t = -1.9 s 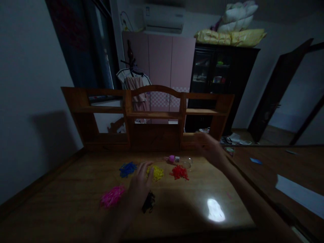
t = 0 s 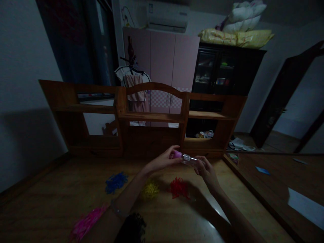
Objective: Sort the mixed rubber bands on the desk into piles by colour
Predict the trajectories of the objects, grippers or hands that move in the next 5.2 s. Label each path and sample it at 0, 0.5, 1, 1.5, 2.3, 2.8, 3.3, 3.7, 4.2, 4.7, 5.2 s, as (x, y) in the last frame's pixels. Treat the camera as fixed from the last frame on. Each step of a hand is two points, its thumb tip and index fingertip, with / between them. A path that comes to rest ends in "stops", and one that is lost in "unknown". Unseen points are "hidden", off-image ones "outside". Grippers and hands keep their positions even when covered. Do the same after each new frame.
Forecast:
small clear plastic bottle: (191, 160) (189, 162) (187, 164) (186, 162) (200, 190) (193, 181) (194, 175) (194, 170) (196, 163) (208, 159) (209, 158)
pink bottle cap with loop: (177, 155) (175, 157) (172, 161) (171, 159) (162, 166) stops
bunch of red rubber bands: (179, 188) (179, 188) (179, 188) (179, 188) (179, 188) (180, 187) (182, 167) (183, 167) (197, 169) (208, 165) (211, 163)
left hand: (182, 158)/(181, 149) (182, 163)/(180, 154) (174, 151)/(173, 164) (175, 151)/(174, 161) (172, 200)/(179, 175) (178, 192)/(176, 186) (181, 169)/(182, 166) (182, 163)/(182, 162) (182, 150)/(181, 149) (159, 189)/(164, 183) (175, 172)/(178, 170)
right hand: (198, 160)/(195, 161) (197, 161)/(195, 161) (193, 164)/(191, 163) (196, 161)/(194, 162) (207, 174)/(208, 181) (197, 171)/(198, 181) unknown

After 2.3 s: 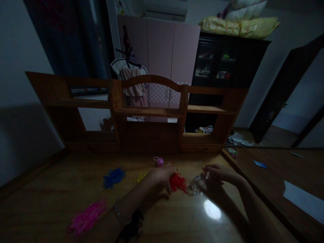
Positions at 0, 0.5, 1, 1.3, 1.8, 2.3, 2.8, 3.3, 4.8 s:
small clear plastic bottle: (197, 184) (191, 176) (192, 169) (192, 165) (194, 158) (206, 153) (208, 153) (208, 152) (204, 155)
bunch of red rubber bands: (178, 182) (178, 181) (180, 162) (181, 162) (195, 164) (207, 160) stops
left hand: (170, 194)/(177, 169) (176, 186)/(174, 181) (179, 163)/(180, 161) (180, 158)/(180, 157) (179, 145)/(178, 144) (157, 183)/(162, 177) (173, 167)/(177, 165) (171, 161)/(170, 157) (171, 185)/(179, 163)
right hand: (205, 169)/(206, 175) (195, 166)/(196, 175) unknown

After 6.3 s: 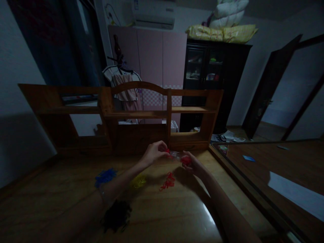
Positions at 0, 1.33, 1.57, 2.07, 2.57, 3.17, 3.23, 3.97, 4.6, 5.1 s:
small clear plastic bottle: (181, 158) (186, 152) (185, 151) (185, 152) (181, 156) (180, 157) (180, 156) (191, 148) (188, 150) (189, 150)
bunch of red rubber bands: (186, 161) (189, 157) (187, 156) (188, 156) (188, 158) (183, 160) (183, 160) (191, 153) stops
left hand: (170, 154)/(169, 151) (172, 182)/(171, 170) (172, 203)/(174, 182) (174, 186)/(174, 185) (164, 155)/(164, 156) (171, 150)/(173, 147) (171, 149)/(173, 146) (165, 168)/(165, 164) (174, 185)/(174, 185) (184, 191)/(184, 189)
right hand: (185, 152)/(183, 162) (190, 150)/(188, 157) (190, 150)/(188, 157) (190, 150)/(186, 156) (187, 151)/(184, 158) (184, 152)/(181, 161) (184, 152)/(181, 161) (192, 149)/(185, 155) stops

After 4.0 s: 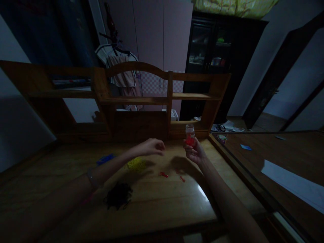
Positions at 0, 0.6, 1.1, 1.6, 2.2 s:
small clear plastic bottle: (190, 136) (187, 138) (188, 138) (189, 138) (181, 143)
bunch of red rubber bands: (190, 141) (190, 144) (190, 143) (191, 144) (185, 146)
left hand: (165, 155)/(164, 151) (173, 170)/(172, 170) (182, 175)/(182, 174) (179, 172)/(181, 172) (172, 135)/(174, 136)

